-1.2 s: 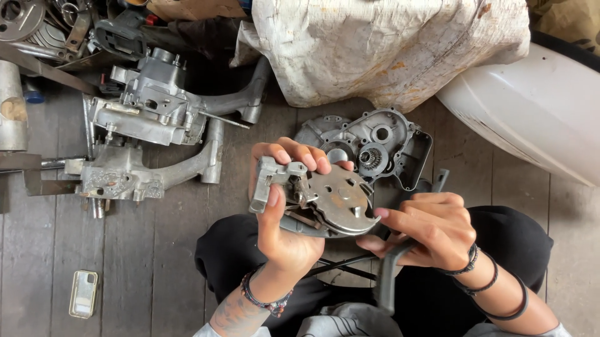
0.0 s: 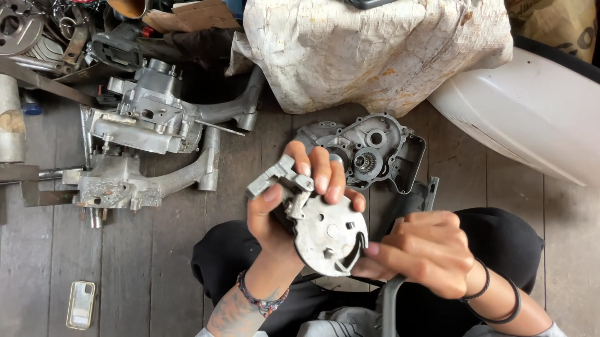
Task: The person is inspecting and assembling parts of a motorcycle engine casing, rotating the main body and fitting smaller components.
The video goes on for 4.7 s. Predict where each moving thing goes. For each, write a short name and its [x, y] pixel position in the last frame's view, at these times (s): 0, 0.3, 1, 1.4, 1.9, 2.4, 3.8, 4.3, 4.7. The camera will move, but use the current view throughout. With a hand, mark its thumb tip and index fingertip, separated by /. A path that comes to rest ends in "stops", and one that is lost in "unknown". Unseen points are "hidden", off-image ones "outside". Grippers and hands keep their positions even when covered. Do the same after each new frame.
metal gear selector housing with round plate: [314, 220] [315, 230] [299, 242] [303, 233] [306, 175] [312, 181] [321, 183] [321, 176] [313, 175]
dark gray curved metal lever: [392, 286] [387, 289] [361, 243] [364, 223] [393, 192] [368, 186] [398, 181] [405, 187] [355, 214]
left hand: [279, 190]/[302, 179] [282, 214]/[300, 195] [276, 243]/[280, 216] [280, 224]/[278, 205] [268, 155]/[279, 142] [296, 186]/[276, 170] [283, 181]/[282, 146] [265, 178]/[303, 115] [279, 176]/[307, 134]
right hand: [360, 264]/[370, 243] [371, 257]/[367, 246] [370, 236]/[372, 233] [373, 217]/[380, 218] [398, 192]/[388, 192] [369, 186]/[376, 188] [396, 180]/[400, 175] [401, 189]/[399, 167] [354, 221]/[359, 200]

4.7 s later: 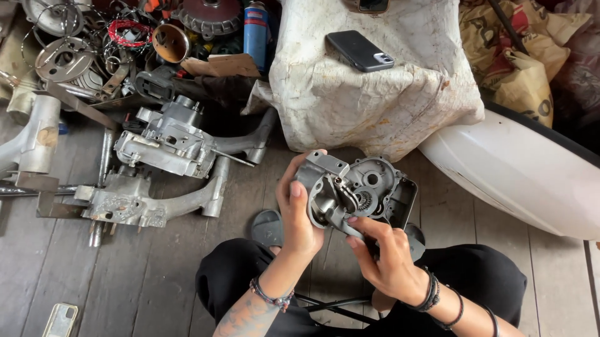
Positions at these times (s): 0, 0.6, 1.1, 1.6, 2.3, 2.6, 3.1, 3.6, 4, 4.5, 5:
metal gear selector housing with round plate: [323, 189] [350, 192] [346, 194] [336, 189] [331, 188] [328, 188] [330, 188] [323, 190] [329, 193] [331, 193] [324, 190]
dark gray curved metal lever: [354, 232] [363, 231] [355, 238] [349, 238] [348, 232] [351, 232] [352, 231] [345, 242] [350, 238] [353, 233] [347, 243]
left hand: [299, 185]/[320, 158] [348, 182]/[355, 169] [336, 172]/[343, 163] [318, 163]/[335, 163] [324, 176]/[331, 161] [323, 178]/[333, 163] [330, 185]/[337, 167] [319, 192]/[320, 166] [327, 198]/[329, 170] [329, 195]/[329, 168] [321, 193]/[326, 167]
right hand: [353, 239]/[358, 219] [362, 235]/[359, 214] [351, 244]/[346, 223] [350, 245]/[343, 225] [353, 240]/[346, 221] [357, 238]/[350, 219] [360, 239]/[350, 220] [357, 251]/[345, 228] [360, 246]/[350, 223] [362, 241]/[351, 217] [359, 252]/[349, 232]

